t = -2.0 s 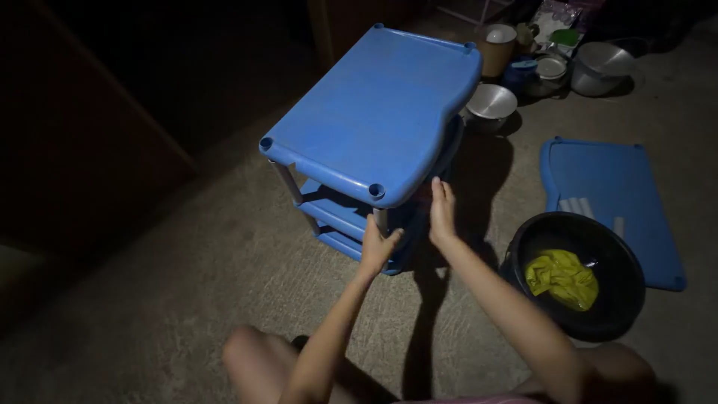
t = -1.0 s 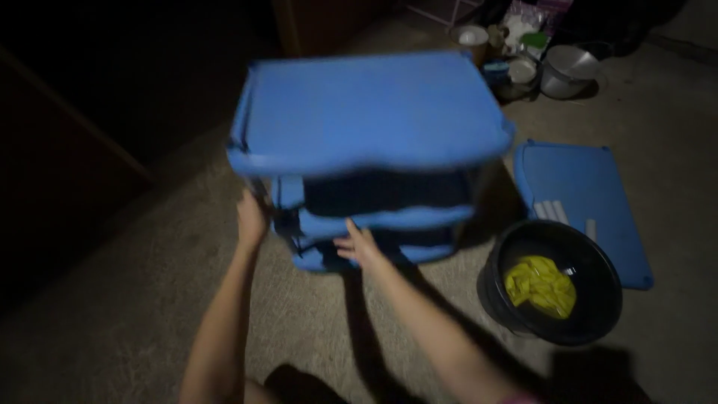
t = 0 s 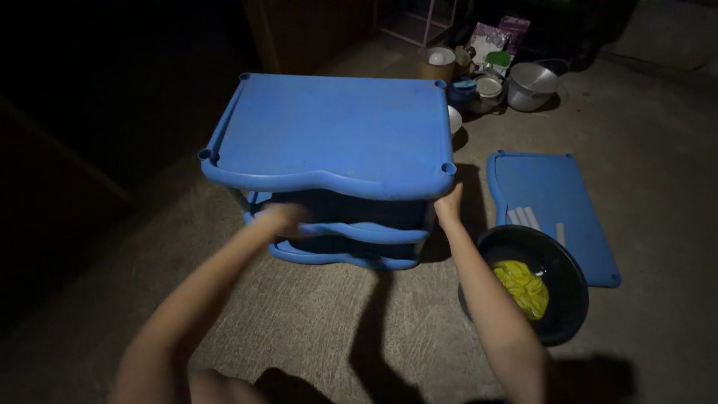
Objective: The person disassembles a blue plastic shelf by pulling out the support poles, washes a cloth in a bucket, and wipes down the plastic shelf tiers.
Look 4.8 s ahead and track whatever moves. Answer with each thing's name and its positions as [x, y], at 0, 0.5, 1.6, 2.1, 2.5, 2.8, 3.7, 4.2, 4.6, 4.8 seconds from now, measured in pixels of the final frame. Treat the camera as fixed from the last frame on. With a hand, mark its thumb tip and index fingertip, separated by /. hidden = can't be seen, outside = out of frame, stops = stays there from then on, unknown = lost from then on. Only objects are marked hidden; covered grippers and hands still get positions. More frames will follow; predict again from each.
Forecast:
blue plastic shelf rack: [342, 224] [337, 217] [352, 228] [368, 228] [343, 219] [330, 227] [361, 236] [388, 253] [387, 233] [404, 215]
blue plastic shelf tier: [334, 132] [327, 134] [332, 125] [336, 126] [333, 131] [324, 136] [337, 127] [355, 127] [354, 119] [367, 94]
gray plastic support pole: [435, 211] hidden hidden [434, 196] [440, 201] [424, 211] [333, 239] stops
gray plastic support pole: hidden hidden hidden hidden hidden hidden [434, 205] [440, 205] [445, 206] [467, 192]
left hand: [308, 234]/[303, 220] [436, 209]/[458, 185] [440, 198]/[451, 169] [441, 196]/[447, 178] [450, 244]/[464, 224] [374, 240]/[370, 240] [281, 224]/[251, 202] [448, 202]/[468, 177] [439, 190]/[464, 165] [471, 124]/[495, 104]
right hand: [431, 180]/[436, 180] [436, 178]/[448, 163] [433, 181]/[444, 172] [430, 188]/[437, 179] [426, 184]/[431, 177] [417, 186]/[420, 179] [365, 238]/[368, 241] [442, 180]/[452, 169] [437, 174]/[442, 167] [450, 171]/[452, 168]

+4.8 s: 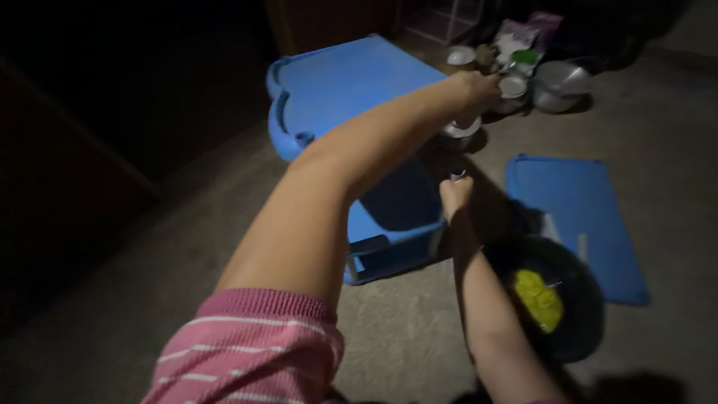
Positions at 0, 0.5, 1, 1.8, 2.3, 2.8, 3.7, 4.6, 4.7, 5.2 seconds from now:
blue plastic shelf rack: [387, 213] [353, 221] [335, 243] [254, 218] [331, 194] [348, 209] [351, 240] [331, 202] [350, 210] [365, 204]
blue plastic shelf tier: [353, 90] [335, 117] [304, 135] [275, 120] [310, 110] [330, 123] [330, 153] [332, 119] [346, 111] [349, 111]
gray plastic support pole: hidden hidden hidden hidden [420, 153] [420, 153] [449, 198] [383, 217] [354, 218] [336, 215]
gray plastic support pole: [454, 193] [430, 192] [414, 201] [316, 228] [255, 205] [276, 89] stops
left hand: [457, 123]/[483, 103] [418, 257]/[437, 234] [429, 208]/[418, 206] [312, 236]/[310, 228] [242, 196]/[230, 178] [354, 237]/[342, 217] [459, 190]/[457, 186] [387, 222]/[391, 215] [355, 217]/[362, 209] [404, 234]/[396, 217]
right hand: [438, 170]/[441, 168] [458, 185]/[456, 184] [379, 144]/[383, 152] [321, 151]/[329, 143] [265, 164]/[278, 153] [439, 133]/[441, 88] [457, 182]/[446, 139] [403, 145]/[412, 134] [384, 151]/[403, 143] [423, 158]/[413, 178]

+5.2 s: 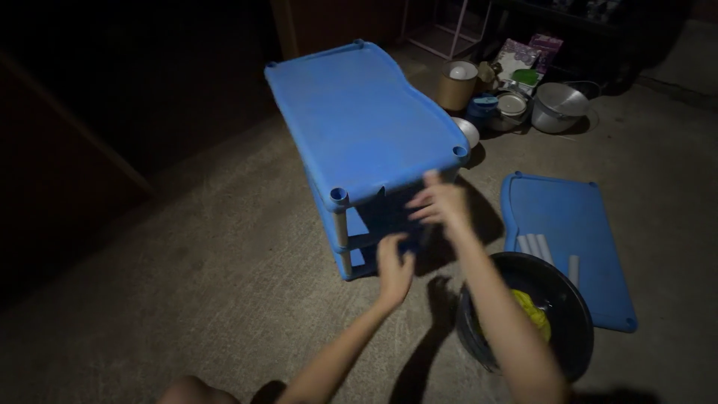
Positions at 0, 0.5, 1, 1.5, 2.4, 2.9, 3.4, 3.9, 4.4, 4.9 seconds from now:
blue plastic shelf rack: [370, 219] [373, 224] [374, 240] [369, 176] [376, 170] [355, 174] [340, 173] [318, 166] stops
blue plastic shelf tier: [361, 121] [357, 122] [400, 137] [643, 138] [553, 228] [547, 218] stops
gray plastic support pole: hidden [442, 190] [450, 207] [443, 188] [467, 175] [449, 180] [399, 202] [358, 203] stops
left hand: [409, 254]/[402, 235] [455, 192]/[443, 181] [452, 189]/[438, 180] [455, 188]/[440, 176] [476, 180]/[461, 170] [436, 196]/[429, 173] [344, 233]/[360, 216] [334, 226]/[343, 207] stops
right hand: [435, 176]/[423, 196] [453, 118]/[450, 119] [518, 126]/[514, 128] outside [607, 281]/[619, 282] [446, 165]/[457, 157] [401, 181]/[409, 178] [351, 191]/[361, 194] [349, 196]/[357, 205] [347, 204]/[352, 211]

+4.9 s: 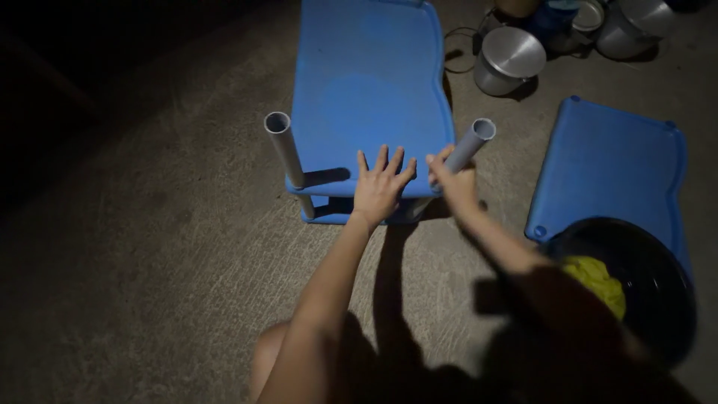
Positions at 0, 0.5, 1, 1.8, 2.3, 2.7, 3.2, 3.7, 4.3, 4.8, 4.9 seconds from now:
blue plastic shelf rack: [370, 101] [396, 106] [386, 115] [399, 117] [399, 117] [399, 117] [399, 117] [393, 113] [429, 115] [417, 105] [414, 103]
blue plastic shelf tier: [611, 177] [611, 177] [611, 177] [601, 189] [577, 174] [583, 164] stops
gray plastic support pole: [460, 155] outside [646, 153] outside [714, 245] outside stops
gray plastic support pole: [286, 151] [286, 151] [286, 151] [286, 151] [286, 151] [286, 151] [286, 151] [331, 132] [528, 165] [522, 146] [522, 151]
left hand: [396, 191]/[414, 159] [421, 198]/[447, 164] [509, 182]/[510, 158] [539, 227]/[529, 219] [535, 240]/[517, 222] [533, 217]/[531, 202] [438, 68]/[465, 61] [314, 129]/[332, 134] [454, 157]/[426, 167] [454, 151]/[425, 166] [451, 150]/[424, 165]
right hand: [430, 160]/[438, 171] [560, 158]/[553, 166] [592, 165]/[597, 168] [692, 262]/[703, 252] [665, 249]/[679, 245] [690, 212]/[684, 210] [482, 162]/[473, 145] [302, 170]/[311, 167] [497, 164]/[498, 179] [484, 162]/[491, 175] [483, 166]/[487, 176]

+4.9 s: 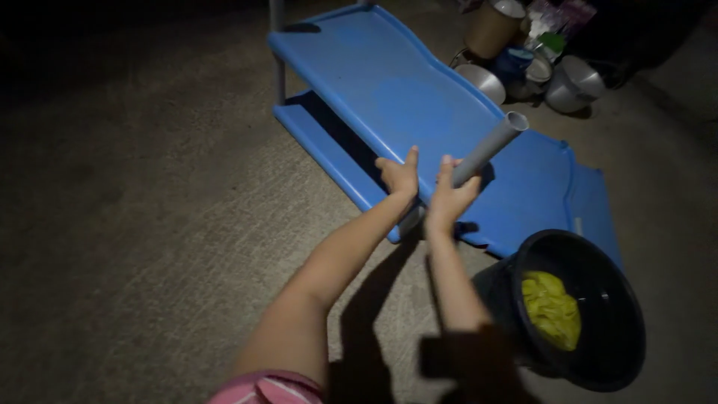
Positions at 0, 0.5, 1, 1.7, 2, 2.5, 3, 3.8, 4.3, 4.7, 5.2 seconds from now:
blue plastic shelf rack: [387, 101] [396, 109] [395, 111] [395, 111] [395, 111] [393, 115] [317, 115] [323, 112] [353, 95] [336, 120] [342, 119]
gray plastic support pole: [480, 155] [474, 156] [609, 106] [666, 279] [623, 268] stops
gray plastic support pole: outside outside outside outside outside outside outside outside outside outside [450, 110]
left hand: [417, 147]/[389, 160] [414, 151]/[384, 160] [489, 115]/[482, 83] [637, 272]/[642, 266] [579, 241]/[581, 236] [459, 165]/[462, 168] [293, 176]/[300, 185] [396, 190]/[378, 210] [248, 87]/[242, 101] [329, 157]/[306, 175] [387, 155]/[362, 175]
right hand: [446, 155]/[449, 166] [445, 177]/[456, 183] [539, 124]/[531, 120] [626, 287]/[631, 270] [603, 289]/[614, 272] [611, 168]/[617, 148] [437, 136]/[431, 130] [392, 104]/[382, 105] [364, 124]/[355, 119] [396, 209]/[380, 197] [468, 115]/[471, 124]

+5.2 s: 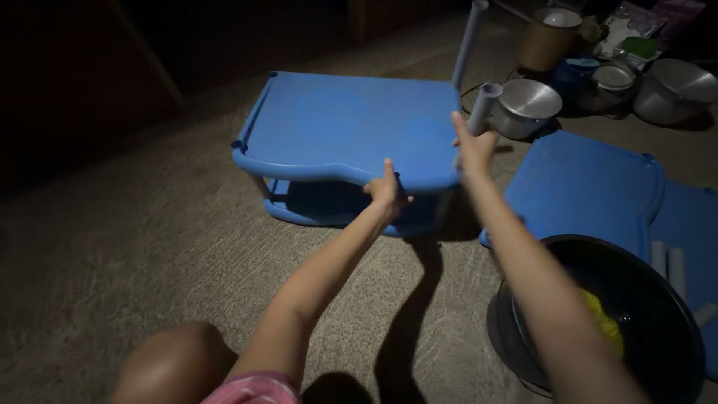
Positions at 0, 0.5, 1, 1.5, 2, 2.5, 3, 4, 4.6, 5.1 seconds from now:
blue plastic shelf rack: [357, 135] [349, 123] [404, 116] [393, 135] [393, 135] [393, 135] [388, 128] [388, 122] [358, 115] [358, 115]
gray plastic support pole: [477, 123] [435, 149] [441, 151] [541, 103] outside hidden hidden hidden hidden [675, 312]
gray plastic support pole: [468, 47] [468, 47] [468, 47] [468, 47] [468, 47] [468, 47] [532, 123] [302, 87] [561, 134] [712, 291]
left hand: [390, 162]/[376, 182] [359, 163]/[321, 173] [364, 140]/[340, 139] [457, 160]/[459, 131] [659, 267]/[676, 256] [630, 246]/[641, 229] [437, 178]/[449, 193] [384, 167]/[365, 176] [511, 191]/[502, 181] [615, 259]/[616, 261]
right hand: [450, 119]/[460, 128] [397, 146]/[404, 161] [403, 137]/[404, 144] [523, 96]/[517, 101] [715, 325]/outside [715, 266]/outside [482, 135]/[485, 145] [399, 150]/[407, 159] [543, 167]/[540, 157] [676, 314]/[698, 299]

